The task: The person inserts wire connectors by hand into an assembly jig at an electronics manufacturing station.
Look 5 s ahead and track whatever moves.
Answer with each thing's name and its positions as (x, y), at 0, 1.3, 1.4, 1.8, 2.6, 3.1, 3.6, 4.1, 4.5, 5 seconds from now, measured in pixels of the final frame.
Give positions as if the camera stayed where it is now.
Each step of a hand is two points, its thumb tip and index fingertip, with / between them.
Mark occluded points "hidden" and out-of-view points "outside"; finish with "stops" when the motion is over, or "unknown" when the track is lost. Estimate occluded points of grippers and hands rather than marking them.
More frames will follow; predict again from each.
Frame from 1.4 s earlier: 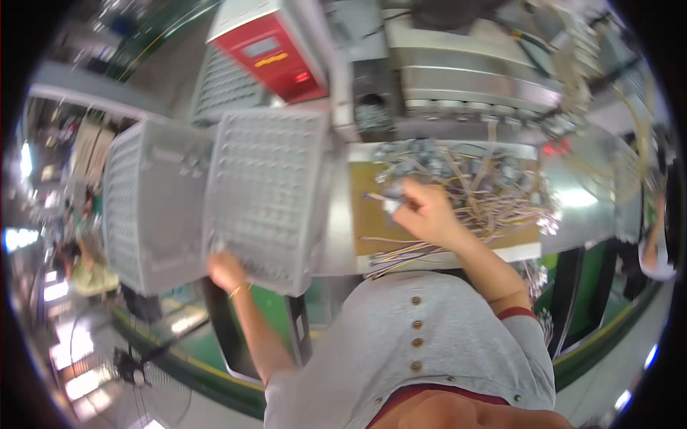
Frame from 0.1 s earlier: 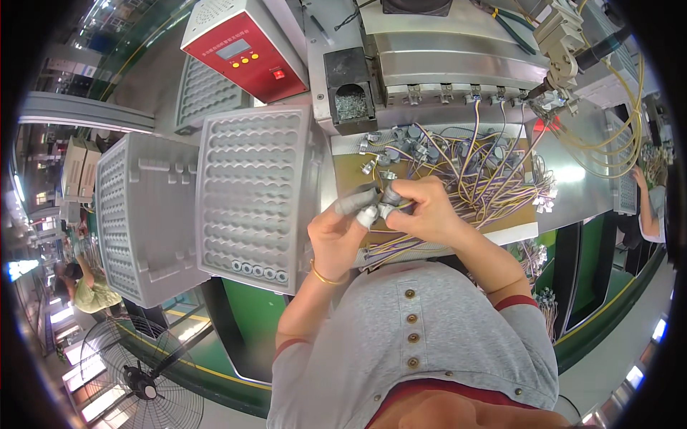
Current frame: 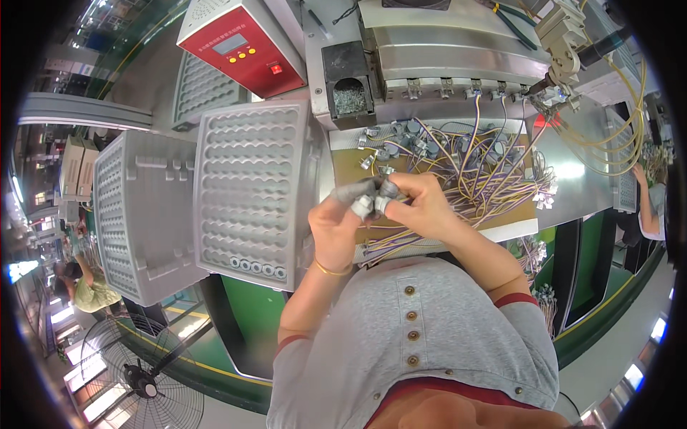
small round metal motor: (372, 201) (414, 89) stops
small round metal motor: (234, 261) (234, 261) (234, 261) (211, 252) (364, 205) (379, 204) (379, 192) (459, 104) (455, 89) (445, 87)
yellow and purple wire harness: (393, 202) (419, 126) stops
yellow and purple wire harness: hidden (398, 211) (375, 204) (386, 183) (400, 205) (401, 203) (401, 198) (458, 154) (442, 144) (449, 121)
yellow and purple wire harness: hidden hidden hidden hidden hidden hidden hidden hidden (427, 208) (365, 205)
left hand: (365, 201)/(366, 182) (350, 219)/(354, 206) (340, 217)/(349, 202) (222, 250)/(215, 248) (362, 213)/(354, 184) (379, 217)/(374, 187) (367, 193)/(374, 174) (411, 229)/(419, 216) (395, 217)/(396, 215) (328, 215)/(334, 200)
right hand: (383, 205)/(381, 201) (423, 147)/(424, 142) (391, 191)/(392, 179) (393, 194)/(397, 188) (392, 205)/(391, 200) (398, 206)/(410, 202) (390, 198)/(386, 189) (462, 110)/(459, 115) (451, 101)/(446, 106) (389, 200)/(387, 189)

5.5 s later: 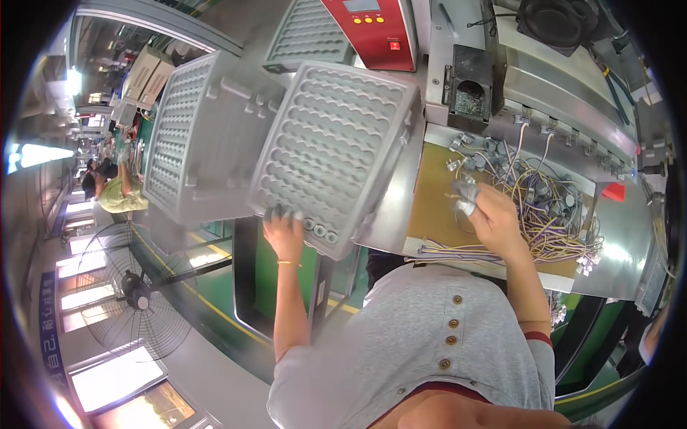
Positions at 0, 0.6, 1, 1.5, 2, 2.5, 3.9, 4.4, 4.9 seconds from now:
small round metal motor: (297, 219) (419, 198) (453, 202) (469, 208) (475, 213) (477, 216) (577, 157) hidden hidden
yellow and purple wire harness: (462, 199) (465, 198) (478, 206) (485, 213) (488, 219) (491, 222) (563, 197) (557, 186) (557, 186)
yellow and purple wire harness: hidden hidden hidden hidden hidden hidden (490, 240) (471, 234) (434, 216)
left hand: (289, 214)/(280, 207) (399, 191)/(411, 174) (442, 208)/(447, 186) (452, 222)/(456, 193) (455, 224)/(460, 195) (456, 225)/(461, 195) (462, 238)/(469, 229) (428, 232)/(438, 224) (395, 211)/(402, 193)
right hand: (467, 206)/(460, 191) (464, 204)/(464, 199) (467, 208)/(469, 206) (472, 215)/(481, 214) (478, 223)/(487, 220) (480, 226)/(486, 221) (570, 162)/(571, 179) (576, 173)/(572, 180) (451, 224)/(460, 221)

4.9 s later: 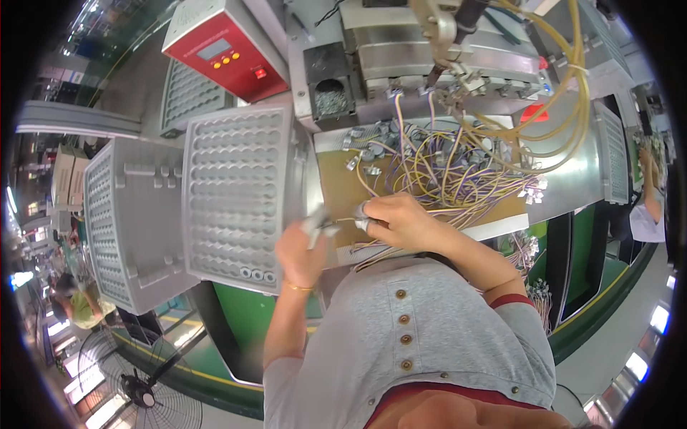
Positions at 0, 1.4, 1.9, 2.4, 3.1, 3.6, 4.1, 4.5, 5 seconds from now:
small round metal motor: (246, 272) (247, 259) (342, 206) (355, 211) (385, 212) (395, 219) (380, 219) (403, 214) (415, 230)
yellow and purple wire harness: (349, 220) (374, 207) (385, 203) (386, 210) (406, 215) (417, 217) (427, 212) (434, 212) (426, 223)
left hand: (313, 230)/(310, 211) (263, 251)/(255, 240) (337, 213)/(336, 194) (363, 221)/(356, 192) (376, 222)/(374, 198) (382, 220)/(384, 194) (360, 211)/(366, 201) (375, 207)/(384, 196) (381, 211)/(390, 198)
right hand: (368, 221)/(375, 215) (384, 210)/(381, 204) (390, 208)/(390, 202) (388, 214)/(389, 208) (395, 221)/(412, 216) (404, 217)/(418, 212) (519, 130)/(523, 120) (543, 94)/(548, 83) (430, 217)/(425, 201)

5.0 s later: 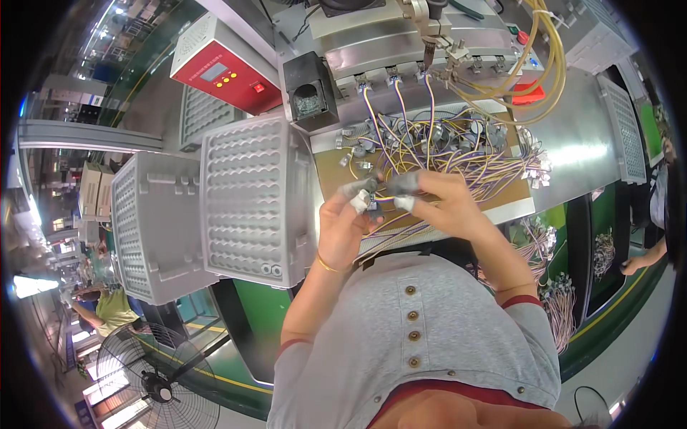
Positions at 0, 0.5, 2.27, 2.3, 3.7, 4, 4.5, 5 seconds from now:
small round metal motor: (368, 201) (406, 203) hidden hidden (452, 67) stops
small round metal motor: (264, 268) (264, 268) (264, 268) (264, 268) (346, 210) (351, 204) (482, 104) (481, 79)
yellow and purple wire harness: (389, 198) (428, 206) (452, 100) stops
yellow and purple wire harness: hidden hidden (335, 207) (334, 205) (366, 204) (367, 204) (473, 150) (472, 131)
yellow and purple wire harness: hidden hidden hidden hidden hidden hidden (443, 213) (422, 206)
left hand: (360, 196)/(368, 184) (397, 203)/(405, 176) (272, 245)/(271, 238) (267, 252)/(264, 246) (343, 221)/(337, 192) (340, 206)/(342, 189) (409, 228)/(414, 210) (375, 223)/(386, 216)
right hand: (410, 200)/(404, 185) (413, 197)/(412, 191) (348, 221)/(342, 217) (348, 217)/(341, 212) (362, 209)/(367, 205) (361, 208)/(365, 206) (479, 108)/(476, 106) (494, 76)/(492, 79)

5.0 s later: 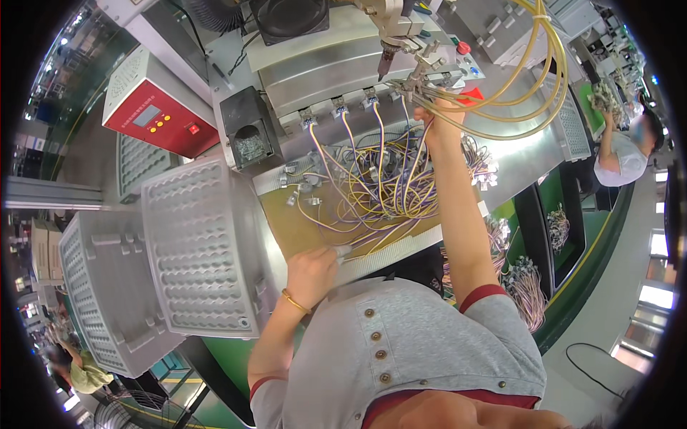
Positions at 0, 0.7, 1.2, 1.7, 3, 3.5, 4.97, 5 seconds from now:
small round metal motor: (243, 327) (238, 324) (234, 323) (293, 258) (317, 242) (459, 121) hidden hidden
yellow and purple wire harness: (419, 152) hidden hidden (419, 134) stops
yellow and purple wire harness: (378, 234) (301, 249) (301, 245) (322, 248) (345, 241) (435, 184) hidden hidden
yellow and purple wire harness: hidden hidden hidden hidden hidden (401, 223) (327, 222) (326, 224)
left hand: (333, 260)/(343, 251) (251, 282)/(243, 268) (239, 323)/(228, 318) (301, 265)/(289, 239) (359, 267)/(357, 246) (378, 256)/(376, 227) (253, 237)/(248, 230) (255, 238)/(252, 231)
right hand: (435, 93)/(433, 95) (326, 251)/(314, 243) (321, 243)/(316, 237) (324, 249)/(321, 244) (332, 248)/(328, 235) (467, 104)/(465, 103) (469, 132)/(470, 132) (449, 152)/(448, 144)

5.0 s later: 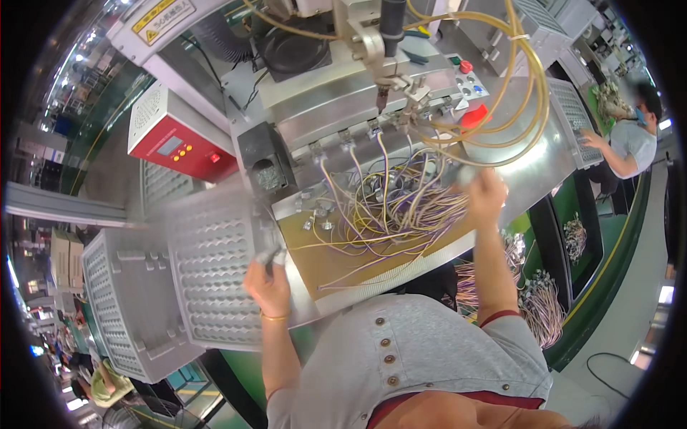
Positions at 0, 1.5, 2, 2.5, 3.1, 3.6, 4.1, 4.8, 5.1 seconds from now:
small round metal motor: hidden hidden hidden hidden (270, 246) (307, 252) (315, 253) (340, 155) (331, 149)
yellow and purple wire harness: (343, 243) (324, 238) (325, 228) (320, 228) (311, 235) (331, 246) (335, 252) (359, 200) (347, 198)
translucent molded plastic tray: (217, 273) (95, 167) (148, 163) (160, 175) stops
left hand: (277, 255)/(274, 248) (134, 195)/(115, 194) (194, 168)/(190, 164) (191, 209)/(187, 216) (266, 244)/(260, 229) (310, 262)/(299, 235) (309, 256)/(306, 238) (342, 278)/(348, 267) (319, 266)/(320, 255)
right hand: (459, 173)/(459, 166) (333, 244)/(336, 241) (330, 232)/(330, 230) (322, 234)/(326, 227) (317, 242)/(321, 234) (325, 249)/(325, 242) (325, 255)/(329, 252) (349, 160)/(353, 164) (337, 155)/(338, 163)

